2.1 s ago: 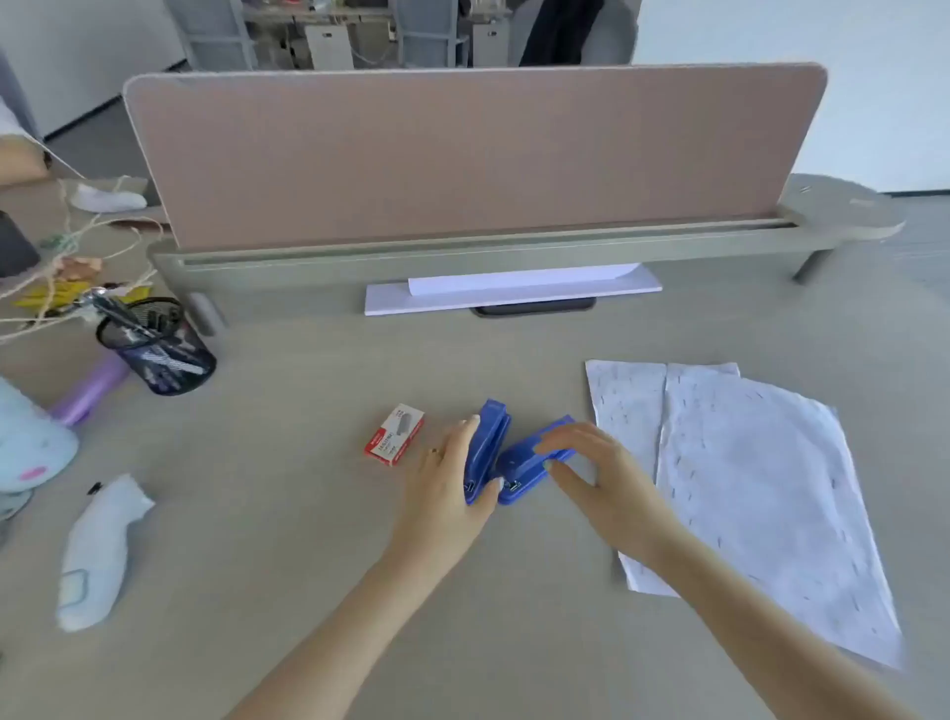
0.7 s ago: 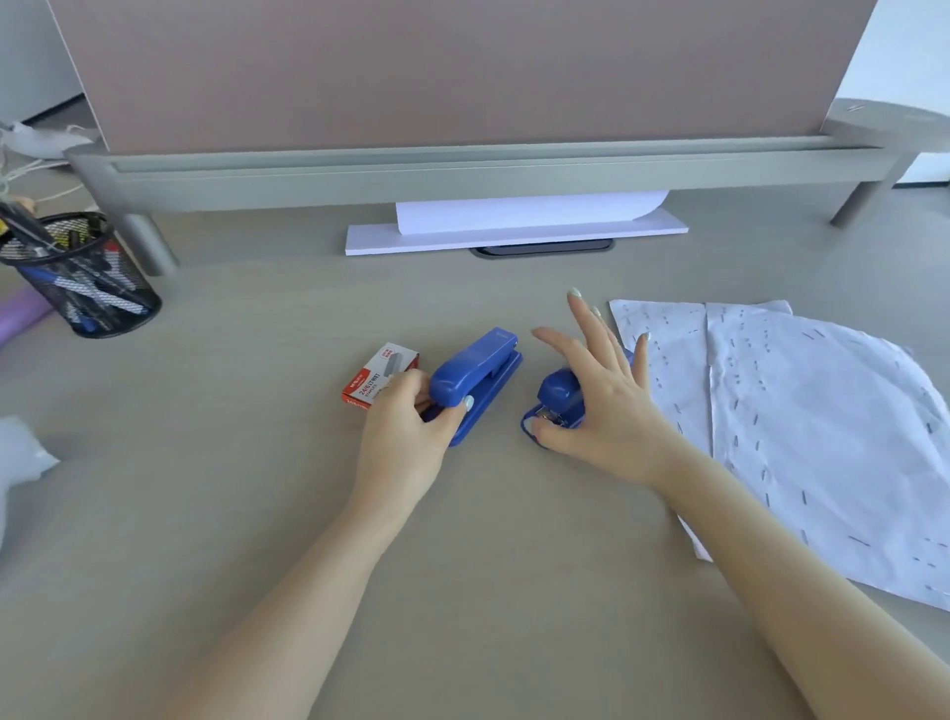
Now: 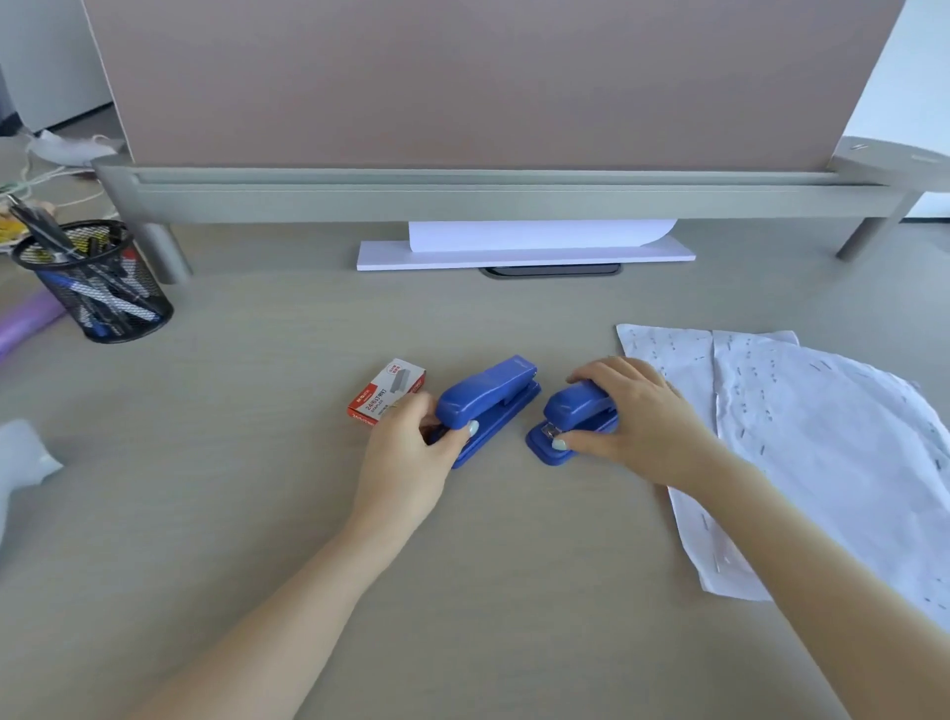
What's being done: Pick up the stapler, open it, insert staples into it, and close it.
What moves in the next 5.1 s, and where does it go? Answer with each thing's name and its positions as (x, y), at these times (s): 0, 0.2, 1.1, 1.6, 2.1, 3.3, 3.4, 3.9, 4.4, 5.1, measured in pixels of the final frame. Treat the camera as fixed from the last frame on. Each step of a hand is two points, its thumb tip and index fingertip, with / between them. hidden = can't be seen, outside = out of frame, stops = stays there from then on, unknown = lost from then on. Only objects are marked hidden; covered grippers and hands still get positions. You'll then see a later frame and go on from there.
blue stapler: (485, 404) (471, 413) (555, 435) (570, 439) (544, 443) stops
blue stapler: (579, 417) (578, 364) (579, 352) stops
red and white staple box: (386, 390) (386, 390) (386, 390) (386, 390) (402, 392) (448, 380) (447, 382) (454, 388) (463, 396) (424, 400)
left hand: (470, 418)/(457, 424) (446, 429)/(443, 428) (492, 449)/(499, 434) (492, 449)/(498, 442) (414, 403)/(384, 377) (458, 402)/(457, 351) (461, 404)/(460, 354) (464, 410)/(467, 360) (467, 419)/(474, 363) (421, 407)/(411, 362)
right hand: (554, 435)/(565, 384) (554, 374)/(584, 349) (631, 330)/(594, 362) (707, 383)/(675, 365) (614, 375)/(590, 338) (495, 374)/(470, 364) (491, 377)/(484, 380) (500, 379)/(465, 351) (506, 387)/(488, 368) (520, 355)/(522, 343)

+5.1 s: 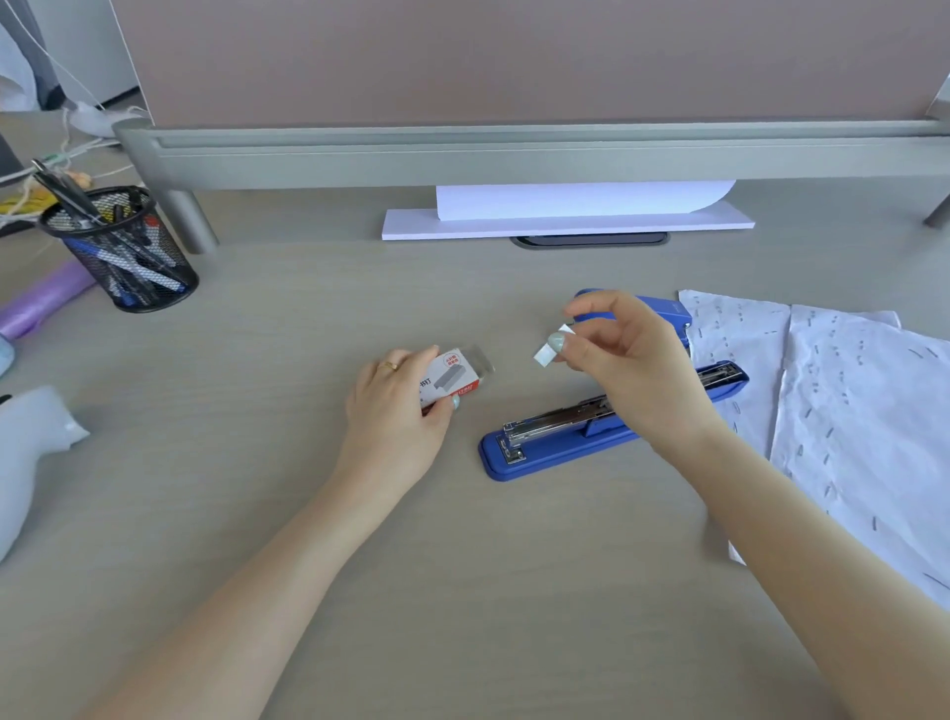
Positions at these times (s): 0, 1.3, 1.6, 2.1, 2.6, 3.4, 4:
blue stapler: (594, 425) (569, 441) (570, 442) (555, 452) (601, 425) (593, 431) (534, 433)
silver strip of staples: (552, 347) (522, 438) (524, 440) (519, 444) (550, 444) (550, 444) hidden
left hand: (445, 384)/(434, 337) (532, 442)/(519, 418) (534, 442)/(516, 420) (536, 441)/(511, 423) (526, 434)/(541, 426) (521, 430)/(502, 423) (505, 436)/(484, 445)
right hand: (553, 330)/(556, 317) (538, 402)/(548, 413) (540, 397)/(549, 408) (536, 410)/(538, 418) (726, 341)/(695, 332) (607, 313)/(628, 289) (534, 425)/(509, 369)

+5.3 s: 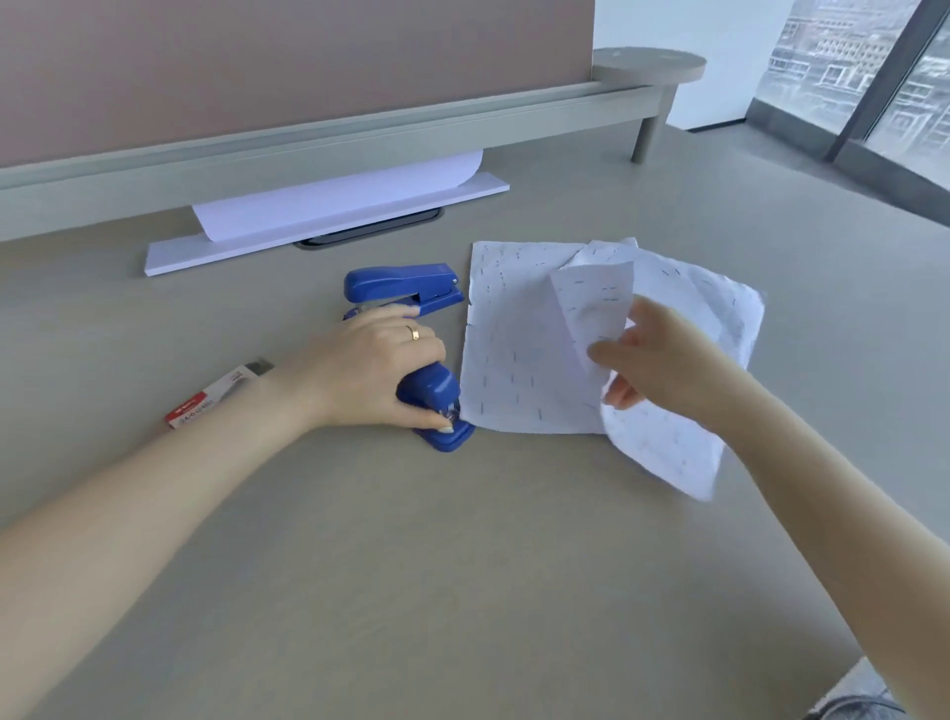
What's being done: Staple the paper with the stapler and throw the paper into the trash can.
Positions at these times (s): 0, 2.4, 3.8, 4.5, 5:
blue stapler: (430, 395) (343, 412) (338, 407) (312, 421) (313, 420)
white sheet of paper with staples: (671, 341) (569, 438) (568, 428) (580, 430) (566, 432)
left hand: (449, 420)/(417, 374) (308, 414)/(317, 412) (337, 377)/(335, 390) (343, 421)/(329, 402) (360, 416)/(382, 365)
right hand: (596, 347)/(581, 342) (388, 300)/(379, 307) (419, 357)/(390, 343) (385, 362)/(389, 349) (385, 329)/(395, 335)

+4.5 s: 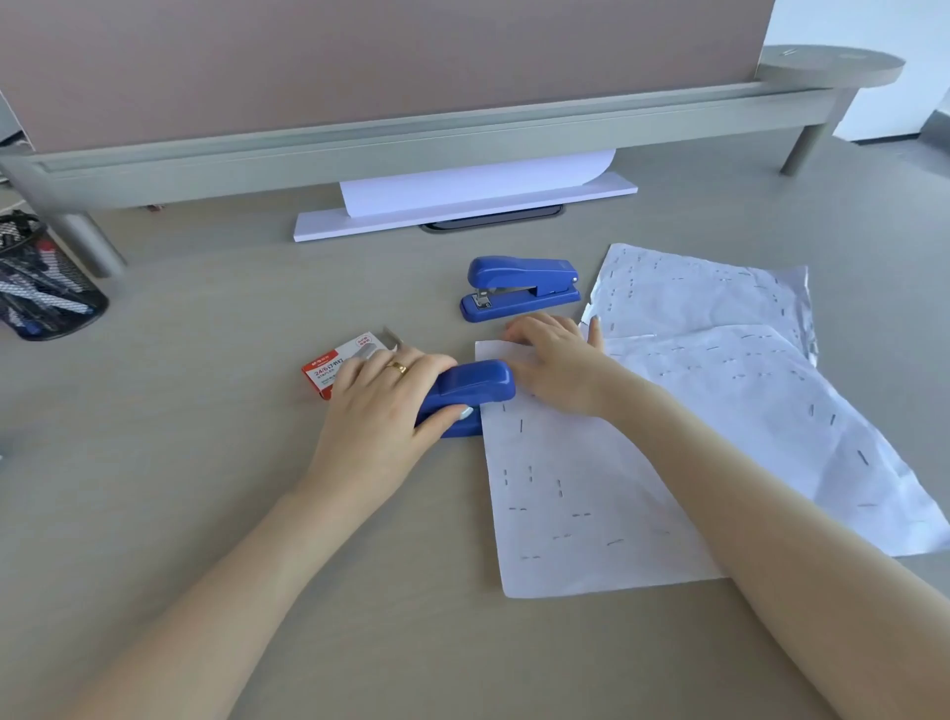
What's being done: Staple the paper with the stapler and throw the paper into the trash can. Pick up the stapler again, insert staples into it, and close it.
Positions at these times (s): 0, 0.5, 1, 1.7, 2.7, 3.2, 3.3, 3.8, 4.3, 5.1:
white sheet of paper with staples: (698, 453) (691, 452) (652, 347) (666, 395) outside outside outside outside outside hidden
left hand: (461, 398)/(446, 378) (475, 396)/(503, 351) (591, 312)/(569, 329) (578, 313)/(589, 328) outside outside outside outside outside (520, 416)/(512, 342)
right hand: (499, 349)/(501, 337) (509, 316)/(518, 324) (614, 378)/(612, 359) (679, 332)/(685, 365) outside outside outside outside outside (700, 417)/(690, 400)

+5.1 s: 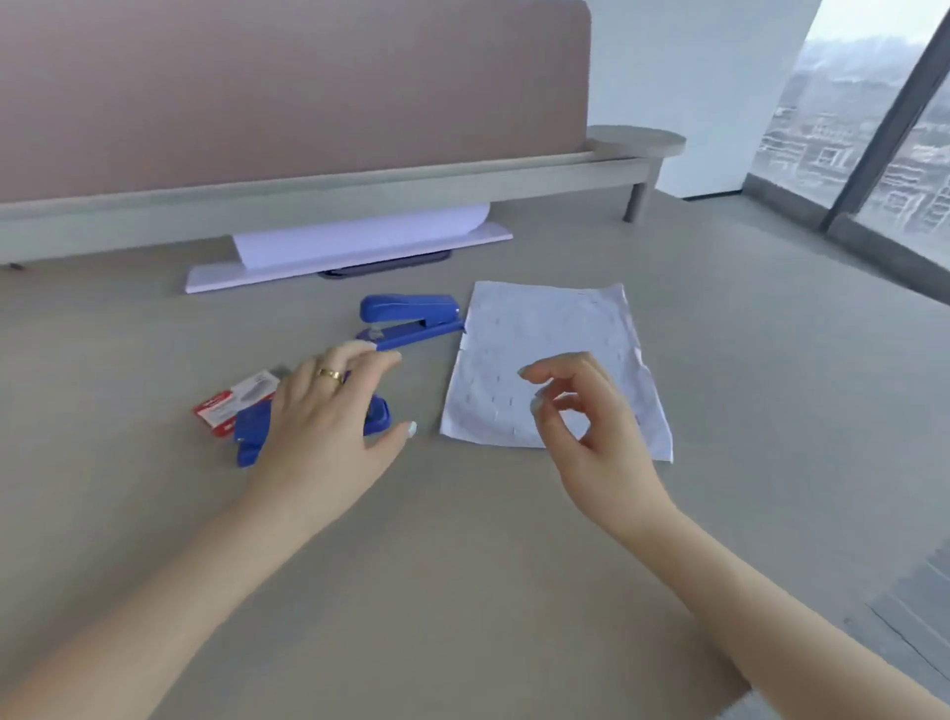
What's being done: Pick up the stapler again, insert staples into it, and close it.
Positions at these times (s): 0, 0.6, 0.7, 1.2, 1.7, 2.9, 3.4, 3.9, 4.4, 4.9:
blue stapler: (312, 425) (330, 396) (332, 385) (323, 302) (349, 312) (334, 320) stops
blue stapler: (411, 319) (411, 319) (411, 319) (402, 319) (375, 349) (309, 392) (358, 385) (375, 388) (334, 393) (334, 393)
red and white staple box: (237, 401) (237, 401) (237, 401) (237, 401) (237, 401) (237, 401) (237, 401) (237, 401) (264, 392) (252, 366)
left hand: (404, 426)/(392, 362) (345, 392)/(319, 394) (346, 383)/(311, 388) (324, 302)/(299, 304) (360, 309)/(345, 298) (330, 430)/(319, 425) (327, 427)/(318, 423) (321, 424)/(315, 421) (284, 396)/(260, 381) (277, 380)/(257, 344)
right hand: (538, 403)/(521, 386) (429, 332)/(420, 291) (416, 322)/(413, 274) (419, 321)/(405, 306) (399, 359)/(379, 335) (282, 389)/(293, 374) (485, 279)/(457, 287) (506, 331)/(498, 357) (376, 324)/(361, 323) (289, 345)/(278, 354)

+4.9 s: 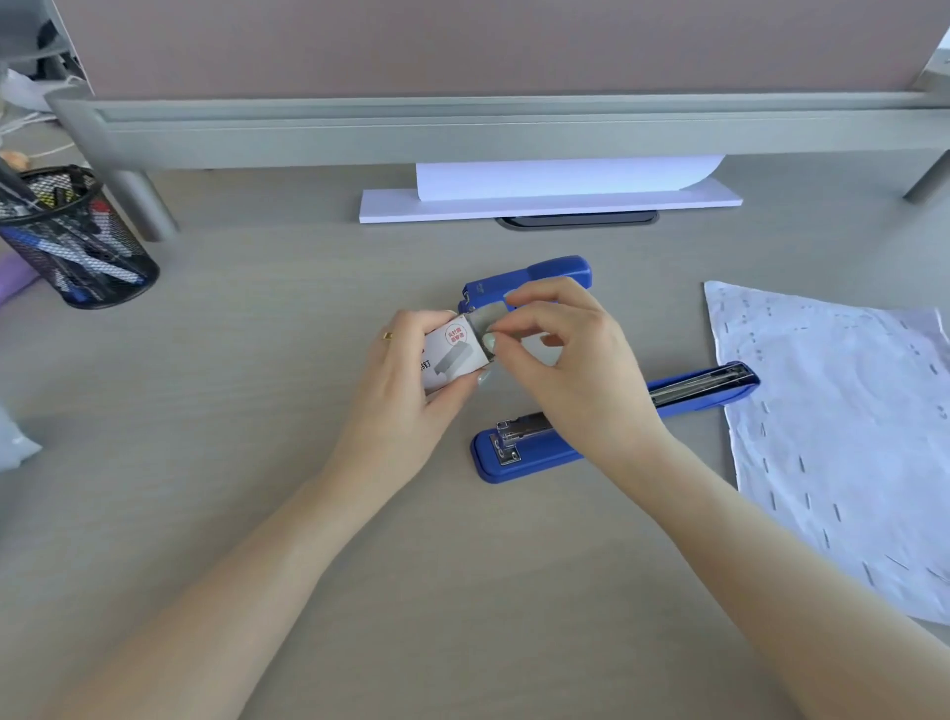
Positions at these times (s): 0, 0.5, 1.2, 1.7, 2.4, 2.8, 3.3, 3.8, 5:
blue stapler: (572, 438) (572, 438) (572, 438) (572, 438) (572, 438) (572, 438) (572, 438) (572, 438) (617, 427)
red and white staple box: (453, 352) (454, 359) (465, 367) (446, 367) (439, 370) stops
silver strip of staples: hidden hidden (507, 341) (520, 338) (532, 389) (531, 410) (532, 417) stops
left hand: (474, 371)/(461, 324) (480, 375)/(471, 335) (498, 386)/(482, 339) (465, 372)/(450, 333) (536, 394)/(527, 390) (532, 417)/(526, 409) (538, 422)/(531, 421) (531, 421)/(537, 413) (503, 433)/(522, 426)
right hand: (499, 334)/(484, 343) (503, 357)/(465, 327) (499, 347)/(510, 342) (528, 323)/(529, 336) (548, 385)/(543, 371) (551, 409)/(535, 401) (557, 415)/(535, 410) (556, 415)/(538, 414) (751, 398)/(704, 357)

